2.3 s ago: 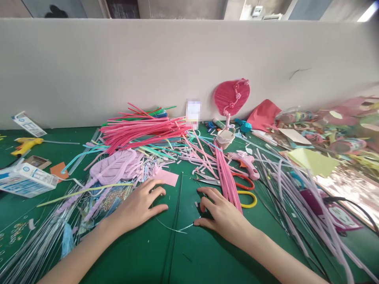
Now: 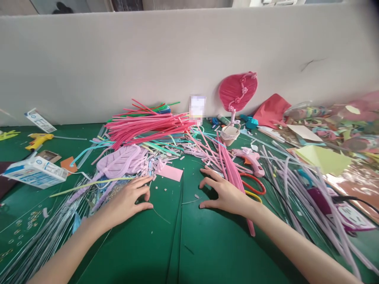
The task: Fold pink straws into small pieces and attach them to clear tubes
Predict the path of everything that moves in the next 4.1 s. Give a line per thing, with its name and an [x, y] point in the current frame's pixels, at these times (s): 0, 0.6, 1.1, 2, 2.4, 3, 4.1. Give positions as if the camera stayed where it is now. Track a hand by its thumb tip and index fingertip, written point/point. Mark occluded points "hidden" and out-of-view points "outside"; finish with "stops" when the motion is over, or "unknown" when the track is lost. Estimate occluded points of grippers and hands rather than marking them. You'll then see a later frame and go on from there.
thin curved white wire: [153, 208] [146, 196] [159, 196] [160, 201] [158, 195] stops
thin curved white wire: [197, 200] [203, 206] [202, 212] [206, 180] [206, 180] [202, 196] [205, 202]
left hand: [154, 205]/[145, 203] [161, 170]/[163, 170] [175, 172]/[176, 175] [174, 179]/[177, 174] [169, 219]/[175, 174] [171, 219]/[175, 172] [170, 214]/[175, 170]
right hand: [201, 207]/[200, 188] [195, 219]/[191, 180] [196, 217]/[191, 177] unknown

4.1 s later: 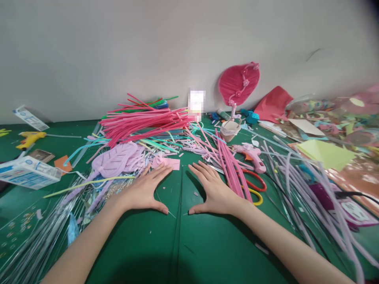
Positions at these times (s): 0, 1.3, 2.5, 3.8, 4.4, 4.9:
thin curved white wire: [157, 194] [155, 184] [139, 184] [156, 130] [163, 131] [172, 141]
thin curved white wire: [204, 201] [206, 191] [210, 193] [207, 194] stops
left hand: [168, 213]/[173, 168] [172, 153]/[170, 156] [174, 153]/[168, 164] [150, 122]/[150, 135] [154, 133]/[155, 129] [168, 145]/[177, 149]
right hand: [189, 215]/[187, 167] [177, 150]/[180, 152] [203, 194]/[169, 166] [184, 131]/[185, 140] [189, 129]/[189, 133] [174, 143]/[183, 156]

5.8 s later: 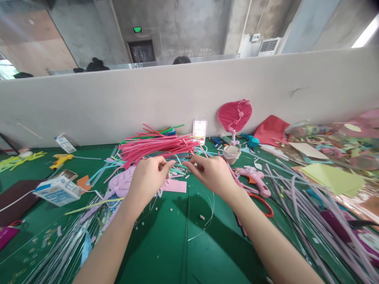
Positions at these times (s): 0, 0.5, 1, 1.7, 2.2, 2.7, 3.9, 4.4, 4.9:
left hand: [176, 162]/[168, 176] [178, 163]/[169, 176] [179, 161]/[169, 174] [177, 159]/[171, 168] [175, 160]/[165, 170] [175, 162]/[166, 169] [173, 161]/[169, 164] [175, 161]/[171, 166] [175, 163]/[174, 168]

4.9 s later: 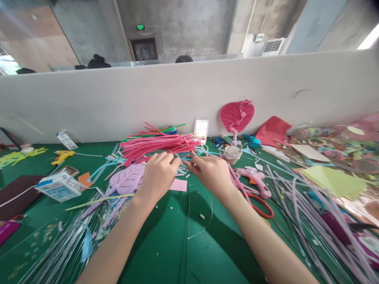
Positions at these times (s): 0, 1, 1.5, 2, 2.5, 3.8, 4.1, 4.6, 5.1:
thin curved white wire: [183, 160] [182, 160] [181, 159] [179, 159] [174, 165] [167, 187] stops
right hand: [186, 161]/[197, 169] [186, 161]/[197, 168] [189, 159]/[198, 166] [190, 158]/[199, 166] [192, 156]/[200, 163] [199, 152]/[202, 158] [194, 155]/[195, 156] [196, 155]/[196, 158] [194, 158]/[193, 160]

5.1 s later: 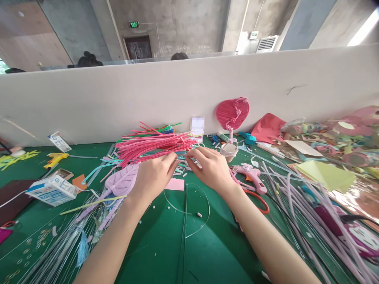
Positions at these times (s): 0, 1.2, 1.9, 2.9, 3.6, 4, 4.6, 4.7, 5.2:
thin curved white wire: [165, 189] [178, 161] [185, 158] [184, 158] [149, 167] [150, 169] [155, 174] stops
left hand: [178, 161]/[173, 162] [175, 162]/[177, 167] [182, 162]/[183, 160] [181, 161]/[179, 163] [154, 142]/[156, 148] [153, 143]/[156, 147] [158, 144]/[161, 148] [158, 143]/[161, 148] [156, 143]/[158, 147]
right hand: [189, 157]/[188, 159] [189, 161]/[191, 166] [186, 160]/[187, 162] [190, 158]/[196, 170] [191, 171]/[173, 172] [175, 202]/[167, 192] [170, 216]/[164, 205] [169, 215]/[162, 203] [165, 208]/[162, 202]

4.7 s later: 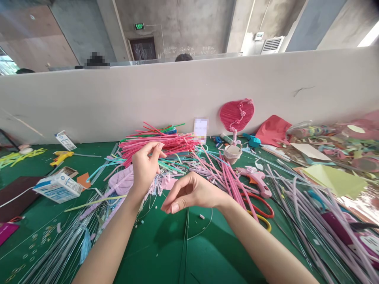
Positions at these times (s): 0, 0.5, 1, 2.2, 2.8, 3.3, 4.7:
thin curved white wire: [159, 174] [157, 174] [155, 162] [158, 145] [156, 144] [161, 149] [166, 153]
left hand: [162, 144]/[165, 148] [160, 143]/[162, 147] [159, 141]/[163, 144] [170, 143]/[181, 150] [172, 143]/[180, 146] [183, 159]/[181, 155] [184, 156]/[184, 155]
right hand: [173, 215]/[166, 204] [170, 208]/[166, 203] [171, 189]/[164, 188] [207, 148]/[193, 152] [191, 156]/[192, 158] [185, 160]/[186, 164] [183, 162]/[178, 164]

